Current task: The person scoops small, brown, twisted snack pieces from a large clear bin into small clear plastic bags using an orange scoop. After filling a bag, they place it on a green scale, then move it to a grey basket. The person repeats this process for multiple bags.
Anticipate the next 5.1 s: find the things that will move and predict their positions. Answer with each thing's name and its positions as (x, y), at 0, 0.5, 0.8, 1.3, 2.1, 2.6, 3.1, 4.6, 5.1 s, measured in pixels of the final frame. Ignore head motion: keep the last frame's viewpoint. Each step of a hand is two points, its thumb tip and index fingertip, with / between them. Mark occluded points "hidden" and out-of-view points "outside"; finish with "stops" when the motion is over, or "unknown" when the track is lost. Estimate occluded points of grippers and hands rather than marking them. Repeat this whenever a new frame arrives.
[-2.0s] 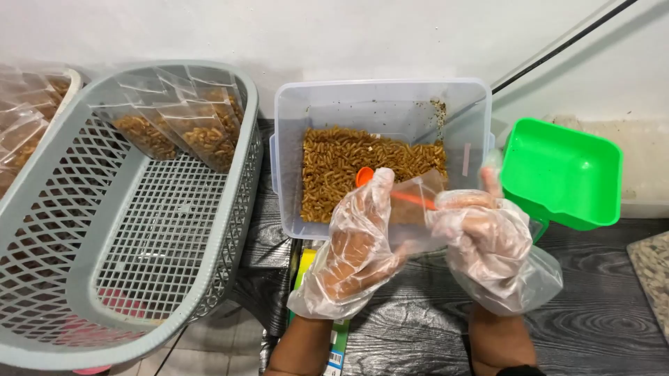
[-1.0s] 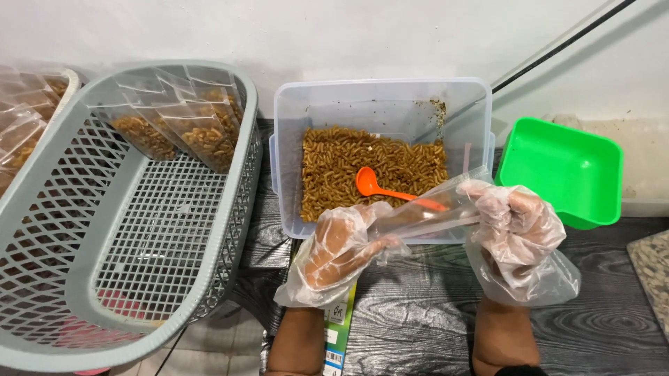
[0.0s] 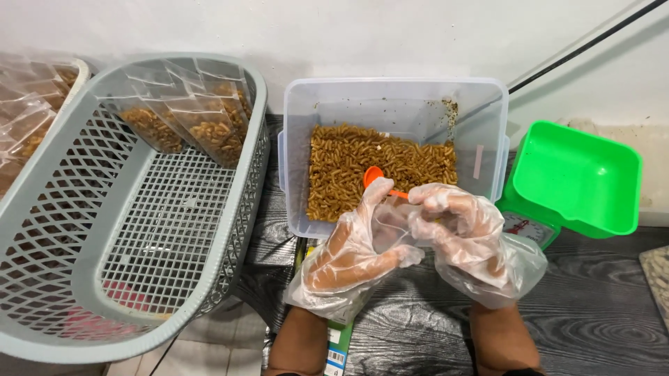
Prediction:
orange plastic scoop: (399, 194) (399, 194) (397, 192) (404, 186) (420, 176) (404, 181) (383, 185) (389, 192) (403, 169)
small clear plastic bag: (392, 226) (346, 204) (346, 203) (345, 202) (345, 202) (347, 202) (348, 201) (341, 200) (354, 197)
left hand: (414, 248)/(395, 179) (374, 214)/(347, 196) (366, 208)/(344, 188) (364, 210)/(343, 191) (365, 212)/(344, 191) (371, 213)/(345, 192) (371, 205)/(347, 179) (360, 210)/(336, 176) (379, 210)/(356, 171)
right hand: (426, 228)/(433, 208) (409, 191)/(426, 181) (426, 210)/(430, 208) (402, 187)/(410, 190) (427, 179)/(419, 182) (436, 166)/(423, 176) (399, 231)/(394, 233) (399, 177)/(395, 189) (447, 192)/(429, 193)

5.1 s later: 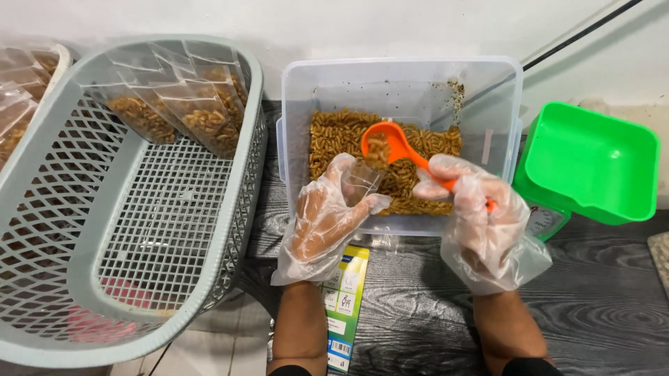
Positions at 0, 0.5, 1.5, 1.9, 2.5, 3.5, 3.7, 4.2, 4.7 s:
orange plastic scoop: (418, 160) (429, 157) (398, 181) (412, 167) (398, 167) (401, 195) (383, 197) (417, 164) (395, 170)
small clear plastic bag: (359, 188) (353, 184) (346, 182) (348, 183) (352, 183) (338, 182) (340, 183) (351, 186) (348, 184)
left hand: (385, 201)/(360, 160) (380, 193)/(350, 153) (366, 197)/(335, 153) (371, 199)/(340, 154) (381, 195)/(349, 151) (360, 192)/(324, 150) (364, 193)/(329, 150) (378, 198)/(350, 154) (375, 197)/(351, 152)
right hand: (461, 183)/(441, 184) (469, 215)/(451, 178) (409, 166)/(396, 180) (447, 158)/(427, 163) (434, 211)/(421, 206) (406, 198)/(402, 204) (382, 195)/(377, 206) (436, 179)/(429, 172) (428, 214)/(413, 212)

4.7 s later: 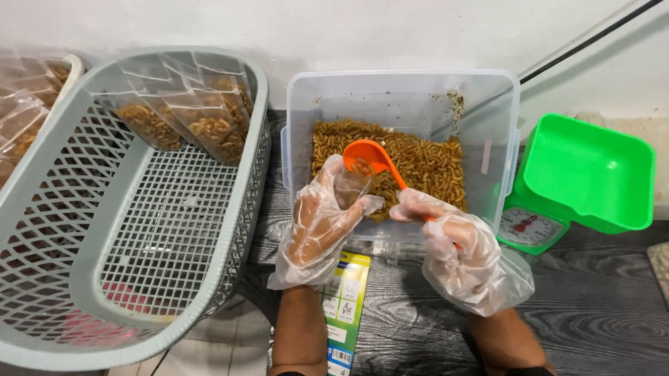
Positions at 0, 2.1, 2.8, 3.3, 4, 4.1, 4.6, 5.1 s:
orange plastic scoop: (398, 178) (425, 166) (435, 183) (386, 193) (428, 167) (440, 160) (417, 178) (406, 179)
small clear plastic bag: (351, 191) (364, 193) (319, 207) (318, 206) (356, 192) (363, 191) (361, 194) (322, 206)
left hand: (378, 204)/(354, 160) (390, 198)/(358, 154) (329, 188)/(289, 144) (336, 189)/(290, 146) (387, 194)/(340, 141) (392, 201)/(346, 148) (387, 197)/(347, 147) (340, 191)/(294, 150)
right hand: (431, 221)/(416, 219) (473, 223)/(469, 220) (456, 207)/(445, 193) (393, 186)/(385, 197) (472, 158)/(452, 173) (489, 169)/(459, 179) (463, 238)/(459, 236) (423, 187)/(416, 184)

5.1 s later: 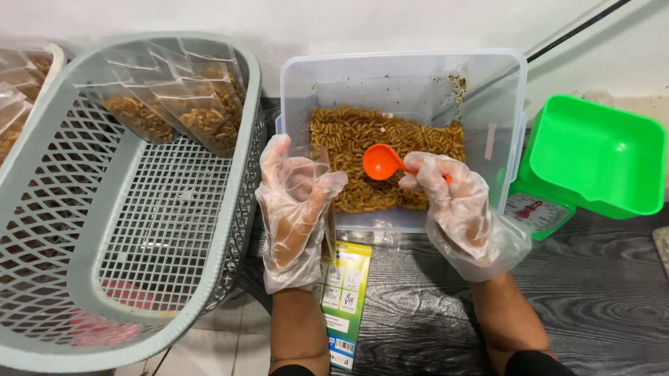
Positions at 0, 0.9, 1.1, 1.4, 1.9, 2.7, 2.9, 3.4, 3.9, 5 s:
orange plastic scoop: (406, 168) (370, 185) (383, 178) (426, 151) (403, 170) (419, 201) (412, 211) (423, 223) (440, 242) (440, 242)
small clear plastic bag: (319, 200) (318, 202) (327, 196) (349, 183) (357, 184) (328, 201) (340, 206) (402, 218) (426, 224) (364, 269)
left hand: (337, 183)/(288, 142) (345, 184)/(291, 138) (359, 184)/(309, 135) (374, 188)/(331, 139) (392, 192)/(353, 138) (354, 194)/(286, 138) (374, 203)/(310, 138) (436, 231)/(391, 156) (426, 259)/(417, 156) (326, 325)/(311, 233)
right hand: (424, 177)/(417, 173) (392, 168)/(379, 176) (417, 155)/(404, 164) (479, 146)/(453, 156) (438, 213)/(433, 214) (410, 208)/(413, 200) (420, 235)/(419, 213) (441, 209)/(429, 194) (461, 203)/(455, 195) (419, 279)/(439, 280)

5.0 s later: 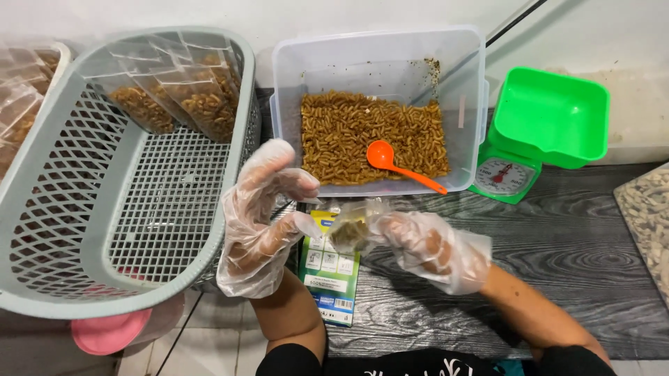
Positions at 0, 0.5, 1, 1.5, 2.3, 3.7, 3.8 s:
orange plastic scoop: (402, 171) (402, 171) (402, 171) (402, 171) (398, 163) (403, 140) (403, 139)
small clear plastic bag: (353, 227) (451, 220) (416, 194) (411, 177) (337, 172) (340, 160) (340, 161)
left hand: (317, 230)/(303, 165) (357, 224)/(376, 230) (365, 233)/(375, 206) (432, 208)/(378, 129) (354, 163)/(325, 120) (330, 155)/(332, 119) (330, 157)/(333, 120)
right hand: (402, 232)/(419, 231) (515, 207)/(490, 210) (482, 185)/(486, 189) (427, 176)/(421, 186) (403, 151)/(415, 140) (405, 129)/(411, 125) (405, 127)/(407, 127)

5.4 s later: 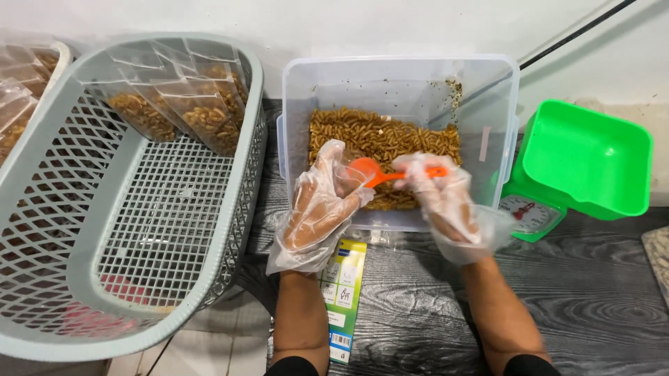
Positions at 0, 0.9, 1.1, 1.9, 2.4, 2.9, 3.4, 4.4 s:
orange plastic scoop: (395, 175) (448, 150) (451, 162) (381, 182) (361, 184) (363, 184) (419, 160) (453, 179)
small clear plastic bag: (348, 183) (359, 181) (357, 180) (337, 175) (335, 176) (332, 175) (360, 181) (334, 179)
left hand: (366, 198)/(342, 152) (348, 153)/(366, 155) (356, 180)/(336, 135) (350, 195)/(323, 149) (351, 194)/(323, 148) (346, 199)/(317, 152) (366, 188)/(345, 143) (362, 184)/(324, 136)
right hand: (406, 164)/(403, 166) (458, 194)/(455, 166) (465, 175)/(466, 169) (396, 186)/(389, 181) (360, 199)/(365, 196) (373, 180)/(373, 182) (436, 181)/(436, 172) (449, 199)/(449, 192)

